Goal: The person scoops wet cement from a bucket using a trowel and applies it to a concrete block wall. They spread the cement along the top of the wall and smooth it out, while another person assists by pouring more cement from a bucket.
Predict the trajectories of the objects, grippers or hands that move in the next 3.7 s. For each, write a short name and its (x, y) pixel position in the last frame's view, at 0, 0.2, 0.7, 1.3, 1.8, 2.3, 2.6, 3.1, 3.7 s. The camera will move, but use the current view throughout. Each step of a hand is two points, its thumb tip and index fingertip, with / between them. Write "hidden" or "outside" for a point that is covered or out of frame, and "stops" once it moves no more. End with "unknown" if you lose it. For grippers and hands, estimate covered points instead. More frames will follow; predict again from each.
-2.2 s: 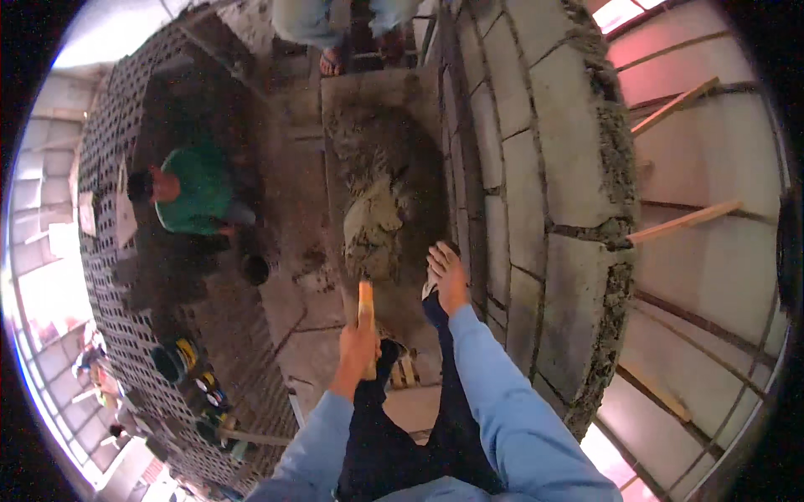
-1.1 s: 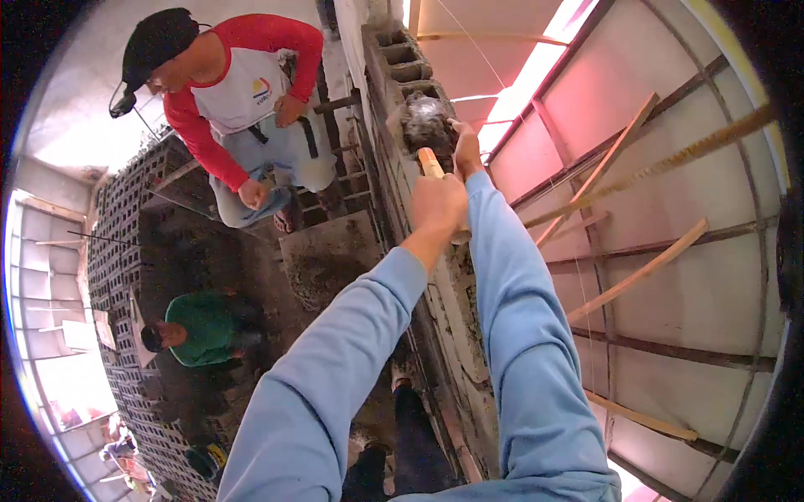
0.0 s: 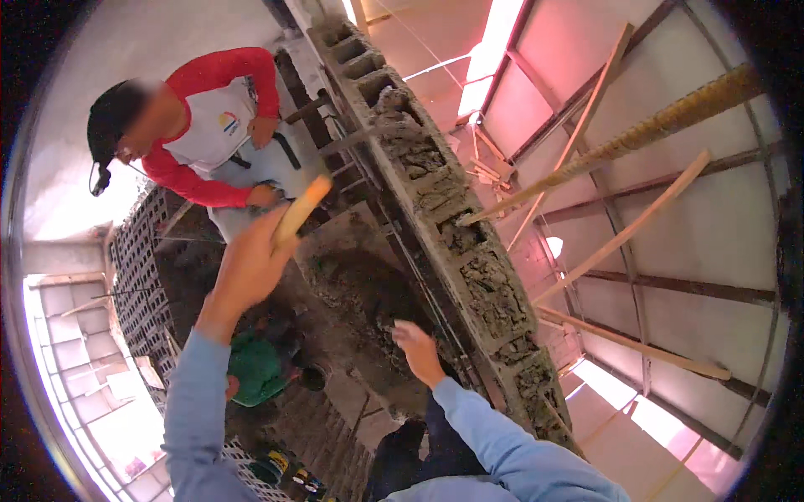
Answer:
trowel with orange-tipped wooden handle: (320, 187) (308, 226) (312, 181) (317, 102) (341, 136) (331, 144) (323, 186) (325, 380) (415, 404)
left hand: (299, 240)/(292, 212) (285, 272)/(279, 242) (280, 218)/(277, 191) (277, 148)/(279, 125) (313, 157)/(317, 149) (304, 173)/(301, 166) (310, 240)/(301, 222) (330, 398)/(331, 405) (419, 403)/(426, 404)
right hand: (400, 339)/(397, 324) (412, 389)/(414, 376) (419, 417)/(424, 400) (426, 412)/(429, 395) (426, 412)/(428, 397) (430, 417)/(433, 401) (431, 420)/(436, 407) (429, 434)/(432, 425) (419, 407)/(421, 398)

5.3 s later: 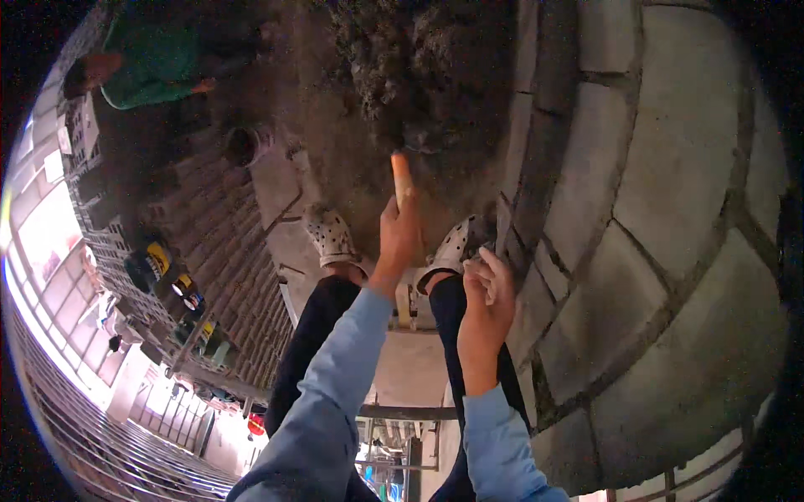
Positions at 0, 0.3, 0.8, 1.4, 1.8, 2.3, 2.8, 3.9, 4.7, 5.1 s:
trowel with orange-tipped wooden handle: (400, 161) (376, 192) (393, 137) (378, 229) (375, 153) (376, 154) (384, 249) (374, 160) (140, 127) hidden
left hand: (412, 188)/(416, 202) (404, 232)/(383, 236) (392, 170)/(402, 192) (382, 247)/(386, 250) (385, 180)/(386, 199) (394, 200)/(378, 204) (388, 276)/(395, 288) (398, 209)/(386, 221) (234, 442)/(223, 385) unknown
right hand: (470, 274)/(483, 253) (470, 277)/(478, 259) (464, 277)/(475, 258) (472, 275)/(484, 253) (462, 279)/(476, 255) (454, 280)/(469, 257) (459, 273)/(470, 249) (470, 261)/(475, 242) (647, 103)/(586, 75) unknown

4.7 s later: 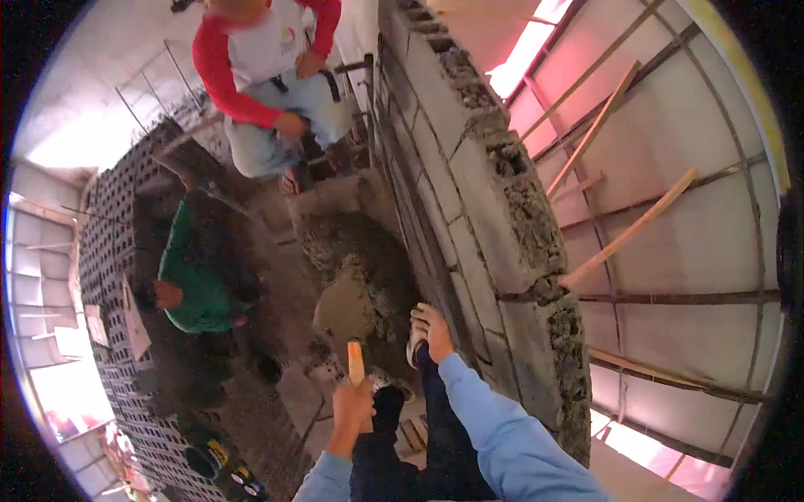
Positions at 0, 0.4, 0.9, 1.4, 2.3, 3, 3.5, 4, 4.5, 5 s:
trowel with orange-tipped wooden handle: (354, 348) (399, 132) (360, 19) (451, 51) (429, 23) (435, 27) (426, 22) (442, 65) (450, 42) (454, 37)
left hand: (371, 379)/(363, 388) (410, 163)/(403, 178) (414, 59)/(405, 61) (456, 84)/(452, 85) (428, 41)/(428, 44) (413, 37)/(435, 29) (395, 32)/(421, 22) (425, 89)/(423, 62) (430, 54)/(453, 44) (438, 41)/(455, 39)
right hand: (427, 309)/(419, 305) (470, 316)/(458, 305) (500, 410)/(496, 405) (528, 419)/(525, 413) (519, 478)/(517, 472) (520, 468)/(517, 462) (525, 472)/(522, 466) (521, 466)/(518, 459) (519, 468)/(516, 461) (524, 472)/(515, 468)

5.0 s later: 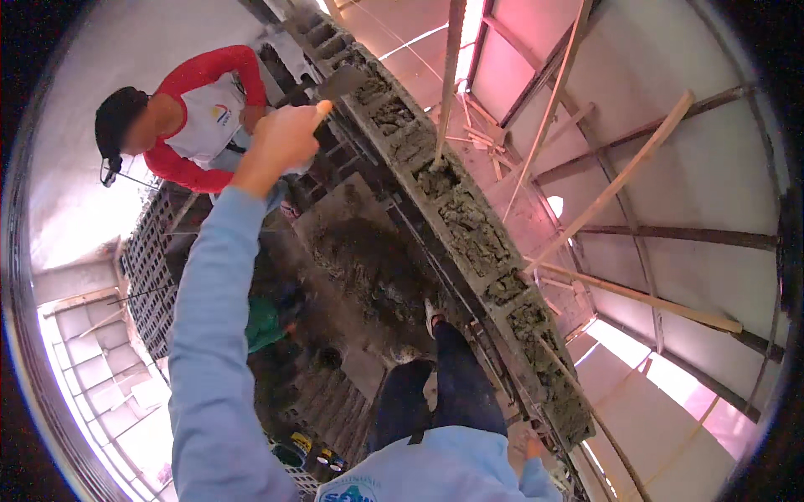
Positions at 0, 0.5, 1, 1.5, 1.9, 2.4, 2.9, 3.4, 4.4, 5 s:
trowel with orange-tipped wooden handle: (324, 108) (356, 148) (306, 262) (401, 375) (401, 328) (401, 346) (427, 361) (402, 338) (454, 218) (419, 259)
left hand: (308, 128)/(329, 105) (326, 181)/(358, 145) (310, 303)/(303, 294) (401, 378)/(414, 381) (408, 334)/(422, 338) (411, 353)/(418, 359) (429, 370)/(437, 374) (409, 346)/(420, 350) (482, 249)/(470, 252) (413, 311)/(399, 289)
right hand: (529, 432)/(525, 427) (532, 425)/(529, 419) (529, 444)/(527, 439) (448, 386)/(447, 371) (442, 382)/(441, 368) (447, 382)/(445, 368) (448, 382)/(447, 368) (450, 382)/(450, 367) (514, 403)/(515, 393) (527, 423)/(529, 415)

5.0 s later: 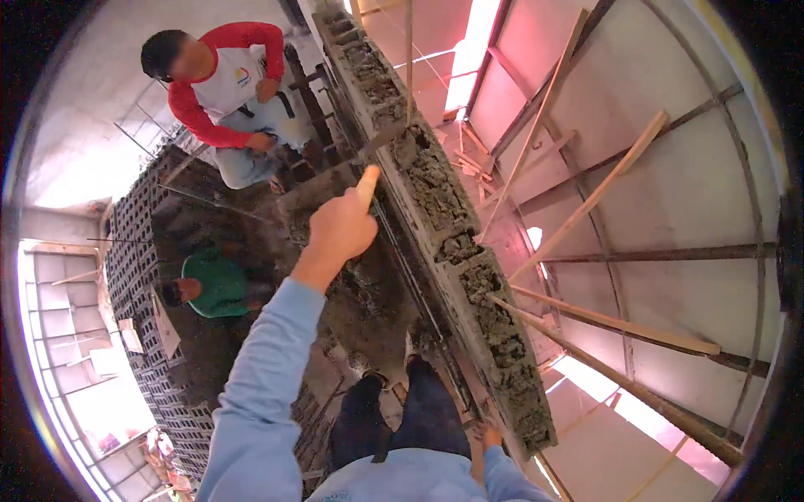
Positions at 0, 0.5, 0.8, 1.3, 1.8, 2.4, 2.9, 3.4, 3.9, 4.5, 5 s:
trowel with orange-tipped wooden handle: (372, 173) (383, 178) (349, 183) (377, 165) (359, 157) (373, 170) (356, 165) (386, 195) (380, 197) (358, 175) (345, 165)
left hand: (359, 220)/(351, 202) (358, 221)/(353, 205) (333, 224)/(330, 201) (351, 196)/(356, 179) (340, 183)/(344, 172) (342, 199)/(362, 174) (327, 206)/(333, 172) (366, 234)/(365, 203) (352, 233)/(359, 201) (323, 187)/(339, 170) (305, 177)/(318, 154)
right hand: (480, 424)/(483, 416) (498, 433)/(491, 430) (493, 436)/(489, 434) (493, 433)/(491, 427) (485, 436)/(483, 431) (485, 442)/(485, 435) (482, 430)/(481, 425) (455, 444)/(458, 435) (440, 448)/(446, 442) (431, 447)/(437, 439) (428, 452)/(432, 446)

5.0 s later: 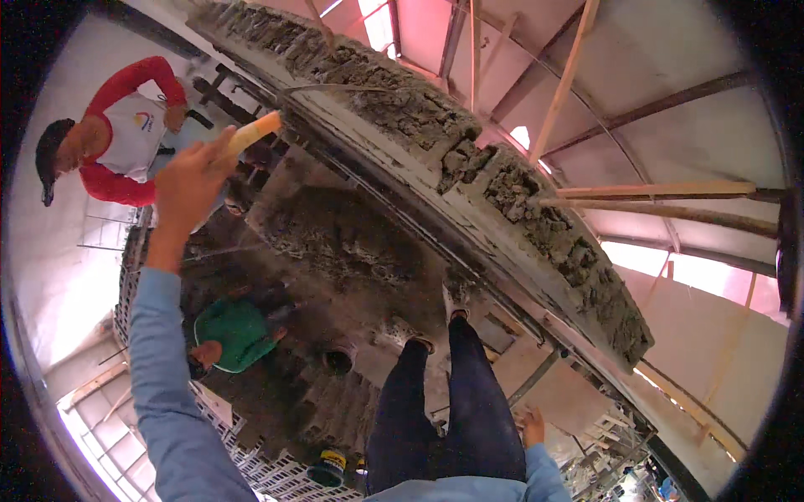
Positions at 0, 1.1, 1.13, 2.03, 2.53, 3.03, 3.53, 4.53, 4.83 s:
trowel with orange-tipped wooden handle: (271, 122) (305, 91) (312, 93) (357, 146) (399, 171) (422, 198) (425, 216) (464, 257) (491, 239)
left hand: (229, 163)/(230, 127) (258, 124)/(254, 100) (264, 126)/(261, 102) (343, 195)/(326, 171) (379, 226)/(368, 194) (397, 257)/(390, 221) (414, 283)/(399, 254) (430, 327)/(423, 292) (441, 298)/(450, 255)
right hand: (525, 413)/(526, 403) (559, 382)/(554, 375) (560, 383)/(556, 376) (559, 385)/(560, 375) (557, 386)/(554, 378) (550, 396)/(548, 386) (552, 389)/(550, 379) (561, 367)/(558, 358) (554, 365)/(554, 352)

